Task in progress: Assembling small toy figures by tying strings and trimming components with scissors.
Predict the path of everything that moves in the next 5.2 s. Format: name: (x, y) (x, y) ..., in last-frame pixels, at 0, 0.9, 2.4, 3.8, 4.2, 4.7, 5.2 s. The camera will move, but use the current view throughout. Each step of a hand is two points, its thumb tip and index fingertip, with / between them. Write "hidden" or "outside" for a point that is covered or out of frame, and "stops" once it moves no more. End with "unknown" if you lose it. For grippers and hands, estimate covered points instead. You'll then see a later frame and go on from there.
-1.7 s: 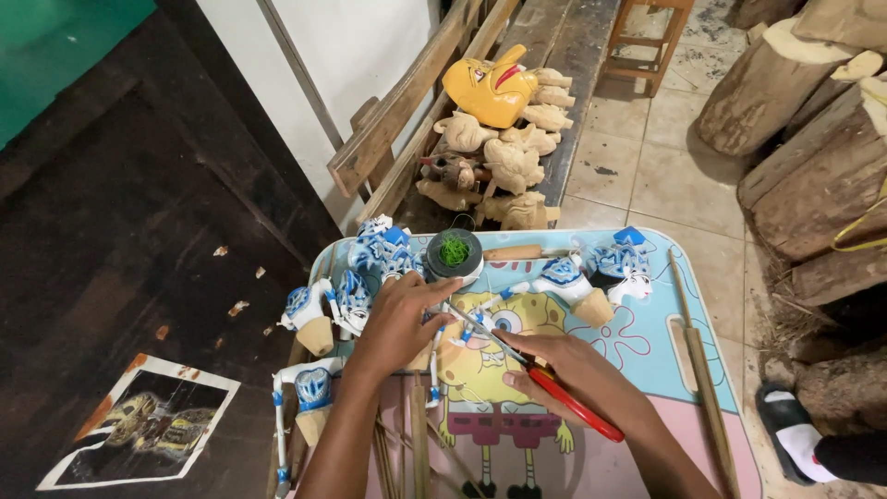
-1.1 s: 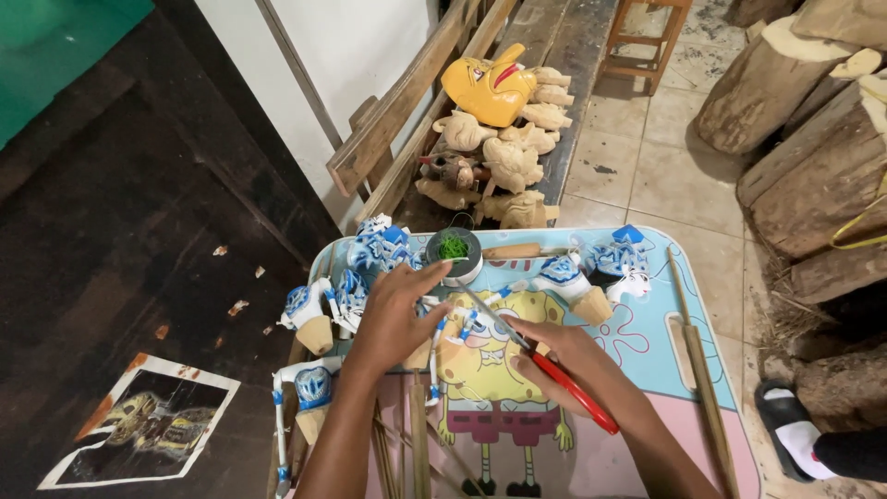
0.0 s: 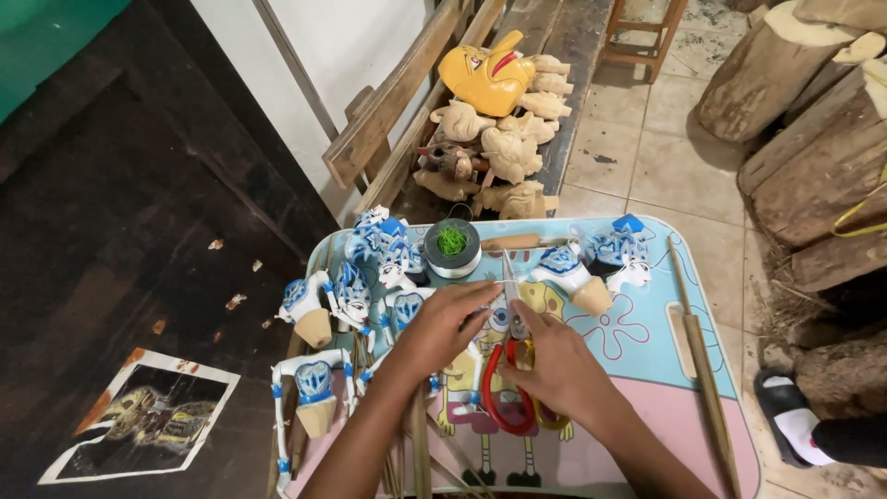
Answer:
short white string: (504, 283) (470, 262) (500, 282) (505, 312) (506, 299) (500, 308) (508, 311)
left hand: (491, 319)/(504, 285) (471, 295)/(465, 261) (464, 286)/(473, 282) (497, 312)/(504, 313) (483, 293)/(477, 297) (490, 302)/(493, 296) (502, 313)/(512, 306)
right hand: (501, 368)/(513, 301) (525, 322)/(519, 301) (548, 284)/(549, 273) (501, 320)/(493, 306) (529, 297)/(527, 312) (516, 303)/(520, 316) (505, 310)/(508, 313)

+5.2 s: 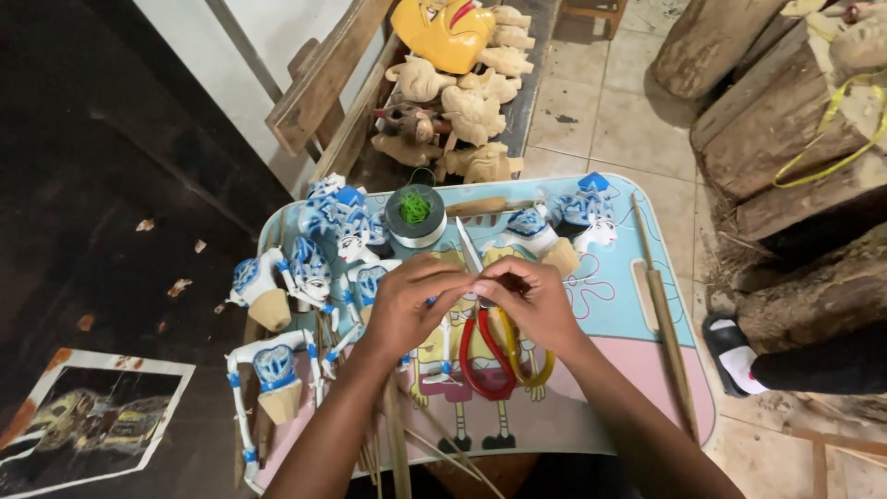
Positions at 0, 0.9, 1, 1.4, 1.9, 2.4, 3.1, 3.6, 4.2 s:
short white string: (475, 281) (490, 277) (486, 279) (488, 285) (452, 304) (462, 287) hidden hidden (478, 345)
left hand: (469, 283)/(479, 276) (450, 277)/(460, 259) (459, 291)/(473, 267) (462, 296)/(464, 298) (442, 270)/(450, 261) (442, 265)/(448, 259) (456, 336)/(437, 293) (453, 338)/(434, 296) (339, 414)/(327, 393)
right hand: (472, 280)/(476, 284) (486, 268)/(491, 280) (484, 271)/(488, 281) (502, 258)/(502, 277) (456, 312)/(455, 303) (464, 292)/(465, 285) (490, 296)/(494, 297) (488, 300)/(496, 295) (382, 376)/(379, 363)

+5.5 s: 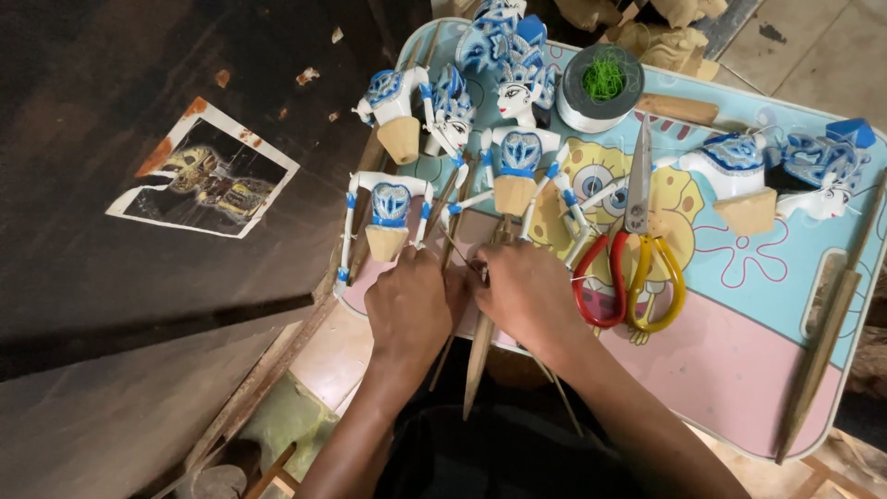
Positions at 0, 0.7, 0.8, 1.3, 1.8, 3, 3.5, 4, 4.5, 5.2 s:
short white string: (579, 279) (588, 282) (589, 281) hidden hidden (682, 257) (685, 259) (710, 237) (656, 197) (662, 187)
thin bamboo stick: hidden (443, 259) (441, 258) (413, 274) (353, 298) (725, 253) (744, 268) (729, 340) stops
thin bamboo stick: (534, 353) (538, 336) (537, 335) (540, 308) (561, 309) (598, 330) stops
left hand: (426, 283)/(432, 281) (430, 286)/(428, 288) (433, 285)/(425, 292) (389, 306)/(384, 303) (329, 339)/(328, 329) (671, 268)/(654, 263) (672, 275)/(662, 256) (602, 185)/(605, 175) (589, 211)/(587, 208) (597, 249)/(574, 250)
right hand: (479, 283)/(483, 276) (480, 276)/(486, 280) (481, 275)/(485, 277) (480, 266)/(486, 262) (487, 253)/(495, 260) (702, 235)/(700, 233) (707, 248)/(706, 269) (738, 235)/(713, 245) (670, 211)/(661, 195) (672, 196)/(649, 195)

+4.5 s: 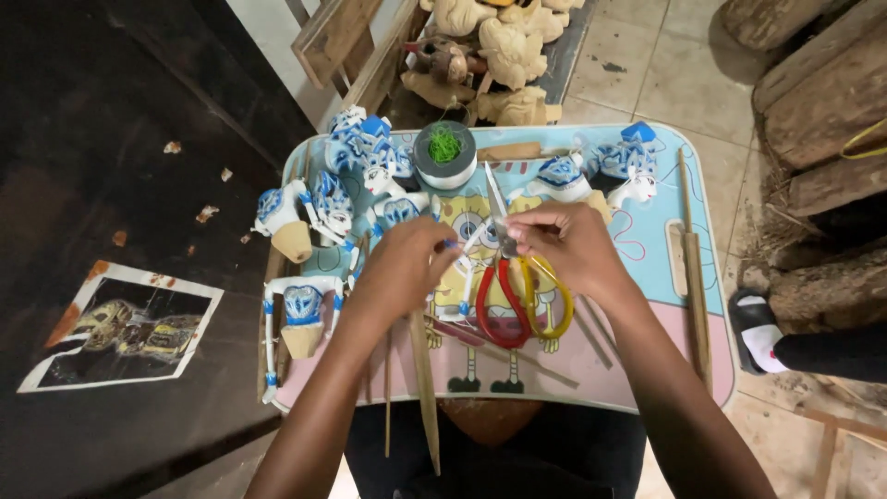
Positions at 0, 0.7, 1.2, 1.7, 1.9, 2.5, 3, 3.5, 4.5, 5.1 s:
short white string: (499, 226) (500, 217) (524, 210) (513, 221) (510, 225) (522, 223) (531, 194) (532, 189) (527, 234) (567, 261)
white and blue jointed puppet arm: (466, 255) (467, 250) (468, 203) (469, 163) (472, 163) (455, 183) (468, 184) (481, 203) (512, 240) (521, 254)
left hand: (456, 253)/(458, 251) (473, 282)/(461, 289) (470, 205)/(467, 208) (452, 170)/(458, 160) (461, 171)/(464, 156) (464, 193)/(458, 175) (481, 204)/(474, 176) (492, 218)/(490, 195) (520, 251)/(525, 231) (528, 265)/(533, 248)
right hand: (513, 234)/(503, 223) (509, 222)/(495, 226) (526, 210)/(511, 203) (521, 223)/(501, 208) (518, 231)/(500, 213) (526, 222)/(515, 212) (556, 202)/(535, 194) (555, 197)/(537, 191) (538, 224)/(519, 218) (605, 266)/(604, 267)

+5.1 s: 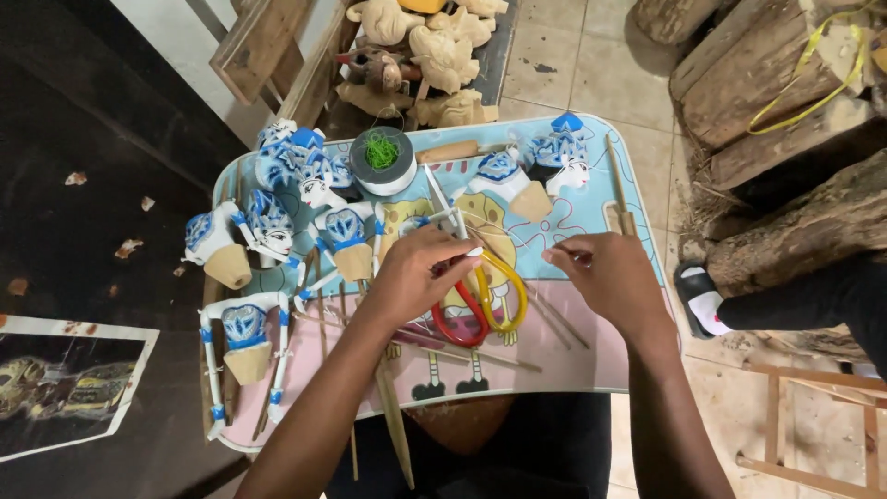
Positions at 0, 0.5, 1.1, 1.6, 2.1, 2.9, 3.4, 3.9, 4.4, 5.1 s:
short white string: (516, 254) (522, 243) (446, 225) (447, 227) (445, 232) (448, 232) (448, 222) stops
white and blue jointed puppet arm: (471, 252) (466, 246) (432, 218) (424, 216) (424, 218) (427, 220) (430, 213) (440, 218) stops
left hand: (477, 263)/(481, 245) (473, 257)/(474, 238) (437, 228)/(439, 199) (446, 233)/(429, 199) (441, 233)/(430, 202) (440, 234)/(433, 202) (437, 226)/(438, 202) (444, 227)/(442, 217) (446, 233)/(449, 221) (447, 234)/(449, 221)
right hand: (552, 255)/(552, 256) (539, 246)/(544, 240) (447, 220)/(441, 221) (447, 225)/(437, 223) (448, 238)/(440, 243) (454, 234)/(454, 246) (455, 224)/(452, 220) (459, 222)/(453, 215) (462, 223)/(459, 221) (458, 225)/(456, 223)

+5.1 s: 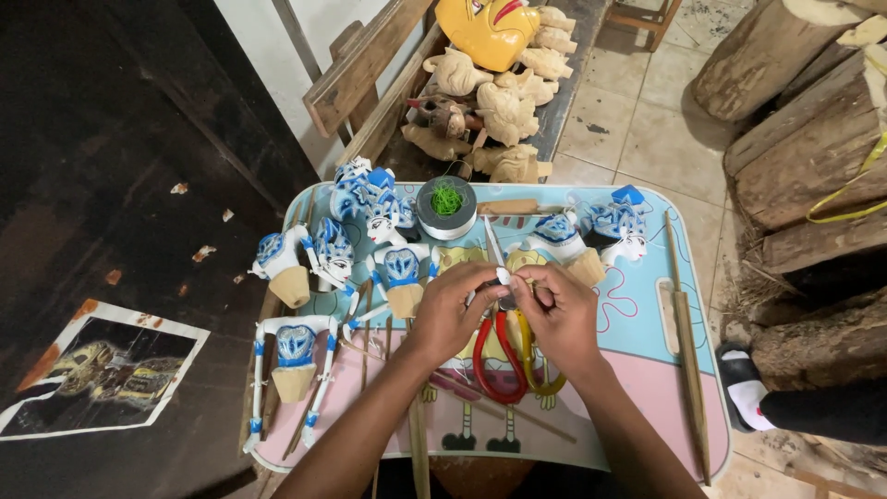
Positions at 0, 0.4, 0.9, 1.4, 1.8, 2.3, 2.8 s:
white and blue jointed puppet arm: (502, 276) (501, 275) (485, 269) stops

